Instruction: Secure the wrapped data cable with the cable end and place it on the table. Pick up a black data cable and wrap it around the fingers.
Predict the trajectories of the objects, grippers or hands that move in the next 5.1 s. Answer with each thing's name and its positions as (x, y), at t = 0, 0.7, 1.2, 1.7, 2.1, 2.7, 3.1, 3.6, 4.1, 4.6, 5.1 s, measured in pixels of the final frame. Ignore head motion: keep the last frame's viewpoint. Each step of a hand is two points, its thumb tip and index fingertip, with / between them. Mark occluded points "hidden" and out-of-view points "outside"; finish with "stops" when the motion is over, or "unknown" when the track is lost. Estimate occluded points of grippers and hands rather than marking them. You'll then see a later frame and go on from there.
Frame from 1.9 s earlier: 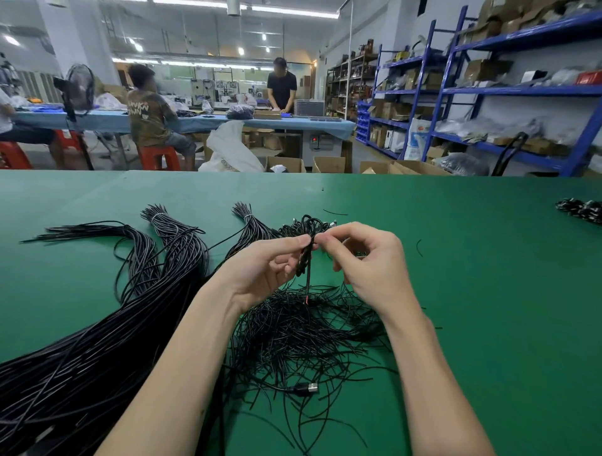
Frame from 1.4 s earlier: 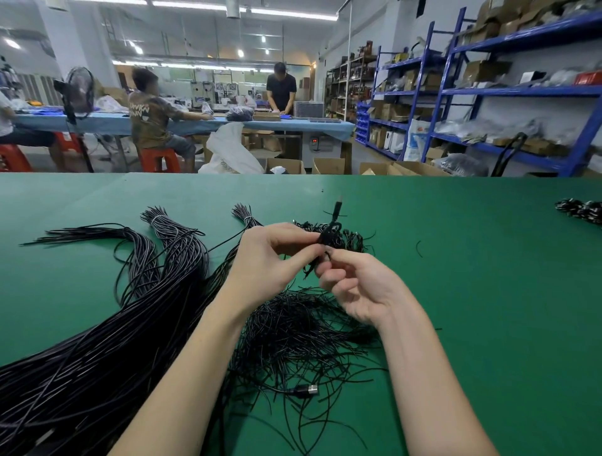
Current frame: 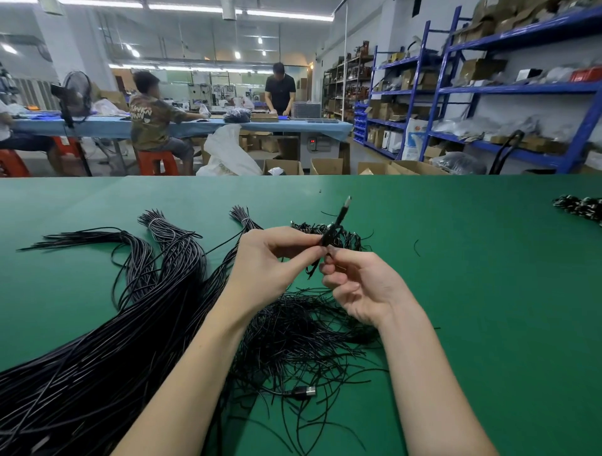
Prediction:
black USB data cable: (326, 241) (311, 240) (323, 250) (343, 263) (361, 234) (360, 247) stops
left hand: (321, 250)/(323, 238) (311, 241)/(306, 239) (308, 242)/(314, 245) (304, 259)/(311, 262) (302, 261)/(310, 266) (307, 263)/(315, 268) (306, 262)/(314, 269) (297, 269)/(304, 267) (253, 285)/(251, 282) (247, 290)/(261, 279) (252, 288)/(256, 283)
right hand: (322, 253)/(325, 262) (317, 238)/(315, 252) (321, 255)/(322, 243) (345, 259)/(344, 255) (364, 234)/(367, 228) (357, 262)/(365, 240) (352, 254)/(366, 234) (302, 284)/(298, 279) (299, 295)/(293, 297) (267, 275)/(255, 273) (267, 278)/(260, 275)

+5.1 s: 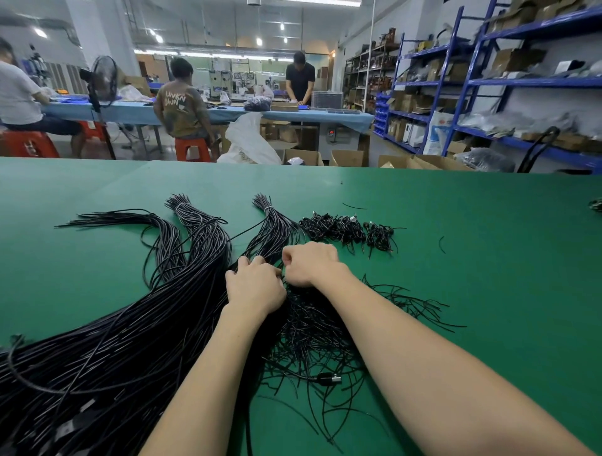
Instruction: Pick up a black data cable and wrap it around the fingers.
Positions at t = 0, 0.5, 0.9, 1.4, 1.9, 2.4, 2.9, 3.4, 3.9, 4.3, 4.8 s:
black USB data cable: (285, 270) (303, 235) (334, 267) (306, 253) (339, 246) (308, 263) (302, 260) (303, 227) (297, 246) (303, 258) (293, 242)
left hand: (276, 275)/(279, 271) (278, 255)/(269, 263) (329, 264)/(323, 290) (315, 228)/(322, 241) (328, 231)/(334, 287) (297, 216)/(324, 219) (301, 205)/(347, 225) (326, 214)/(356, 227) (291, 199)/(329, 202) (312, 214)/(350, 248) (286, 209)/(311, 218)
right hand: (291, 266)/(284, 264) (311, 250)/(317, 272) (354, 251)/(348, 241) (287, 289)/(284, 295) (346, 251)/(337, 246) (321, 258)/(329, 261) (306, 277)/(302, 293) (320, 222)/(314, 228) (296, 264)/(311, 298) (323, 266)/(345, 270) (310, 223)/(306, 231)

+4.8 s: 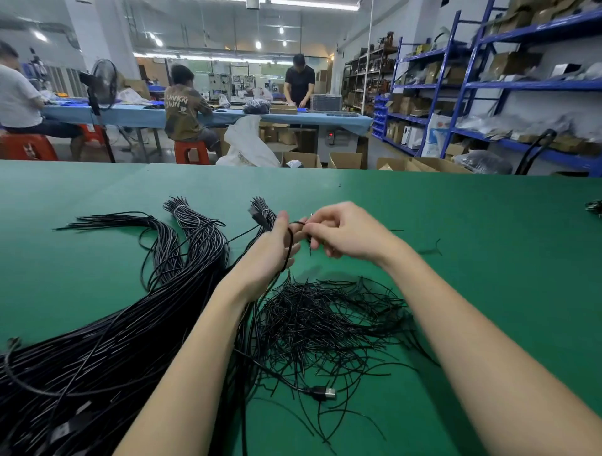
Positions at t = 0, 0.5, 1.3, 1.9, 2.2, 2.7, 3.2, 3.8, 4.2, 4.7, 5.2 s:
black USB data cable: (290, 244) (296, 246) (300, 255) (304, 261) (314, 283) (323, 267) (321, 260) (325, 259) (327, 261) (329, 257) (308, 259)
left hand: (282, 212)/(308, 221) (282, 203)/(332, 225) (309, 228)/(321, 238) (320, 239)/(325, 246) (340, 267)/(344, 274) (331, 250)/(331, 265) (323, 236)/(338, 245) (329, 248)/(330, 266) (328, 252)/(335, 262) (336, 257)/(336, 254) (318, 248)/(319, 248)
right hand: (306, 226)/(303, 234) (302, 275)/(311, 303) (312, 243)/(312, 239) (311, 263)/(314, 255) (295, 244)/(295, 227) (305, 228)/(315, 246) (323, 240)/(320, 235) (309, 224)/(324, 257) (319, 239)/(325, 252) (325, 236)/(330, 246) (315, 313)/(322, 309)

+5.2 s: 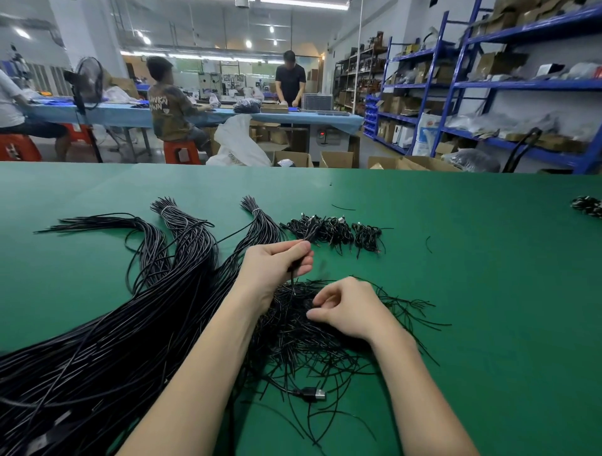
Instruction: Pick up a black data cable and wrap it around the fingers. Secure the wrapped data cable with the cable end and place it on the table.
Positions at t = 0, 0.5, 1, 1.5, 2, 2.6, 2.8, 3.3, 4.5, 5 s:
black USB data cable: (298, 259) (303, 252) (319, 251) (343, 265) (342, 266) (341, 280) (344, 303) (330, 274) (321, 264) (323, 257)
black twist tie: hidden (330, 269) (326, 264) (333, 264) (333, 271) (334, 283) (335, 293) (329, 270) (328, 253) (327, 246)
left hand: (308, 248)/(309, 248) (308, 252)/(309, 251) (317, 258)/(318, 255) (337, 268)/(343, 260) (334, 257)/(345, 259) (336, 272)/(339, 274) (335, 294)/(338, 293) (326, 274)/(326, 278) (331, 257)/(330, 257) (330, 246)/(329, 242)
right hand: (306, 313)/(313, 309) (328, 272)/(328, 273) (332, 273)/(330, 265) (333, 272)/(331, 272) (330, 273)/(331, 268) (332, 292)/(329, 288) (332, 298)/(328, 299) (331, 264)/(326, 267) (331, 256)/(329, 249) (330, 247)/(332, 246)

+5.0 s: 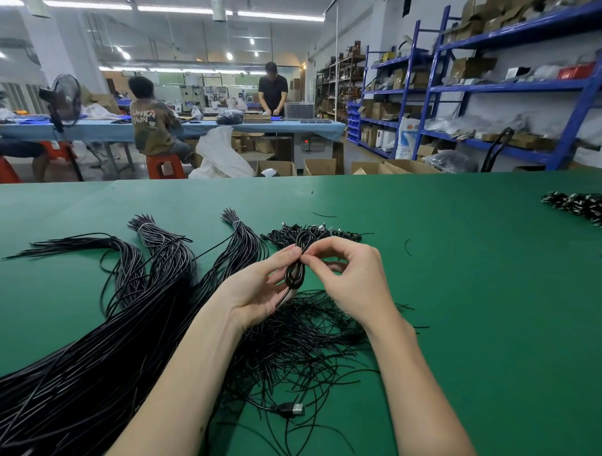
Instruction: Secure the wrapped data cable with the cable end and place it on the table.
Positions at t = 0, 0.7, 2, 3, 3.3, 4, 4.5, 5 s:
black USB data cable: (296, 268) (299, 263) (302, 263) (312, 269) (305, 255) (310, 266) stops
black twist tie: (300, 257) (302, 254) (305, 261) (317, 258) (310, 259) (313, 258) (313, 267) (318, 264)
left hand: (302, 256)/(302, 252) (301, 258)/(304, 251) (305, 265)/(304, 257) (303, 260)/(318, 257) (305, 265)/(301, 238) (315, 267)/(313, 262) (311, 270)/(306, 262) (313, 271)/(321, 272)
right hand: (303, 257)/(304, 256) (302, 255)/(303, 256) (307, 258)/(308, 262) (319, 255)/(317, 257) (312, 260)/(310, 263) (313, 252)/(311, 257) (326, 256)/(315, 257) (323, 272)/(316, 264)

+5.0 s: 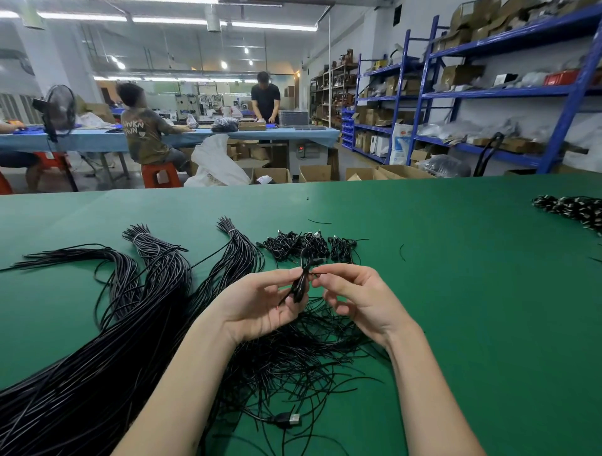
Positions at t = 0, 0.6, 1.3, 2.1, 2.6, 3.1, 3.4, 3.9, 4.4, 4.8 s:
black USB data cable: (302, 279) (308, 281) (300, 272) (293, 284) (287, 271) (295, 267) (295, 263) (297, 266) (294, 268) (298, 277)
black twist tie: (311, 274) (310, 270) (300, 263) (300, 282) (293, 266) (298, 261) (301, 259) (302, 260) (297, 266) (300, 272)
left hand: (306, 282)/(314, 281) (312, 280)/(310, 272) (298, 269)/(301, 266) (298, 290)/(297, 290) (289, 278)/(301, 276) (295, 272)/(290, 262) (297, 270)/(300, 257) (304, 274)/(296, 262) (295, 273)/(297, 264) (296, 278)/(294, 265)
right hand: (316, 282)/(310, 273) (305, 266)/(305, 272) (304, 266)/(300, 262) (299, 291)/(299, 290) (296, 269)/(297, 271) (302, 261)/(299, 268) (303, 256)/(297, 262) (306, 266)/(304, 263) (313, 269)/(308, 264) (306, 281)/(302, 275)

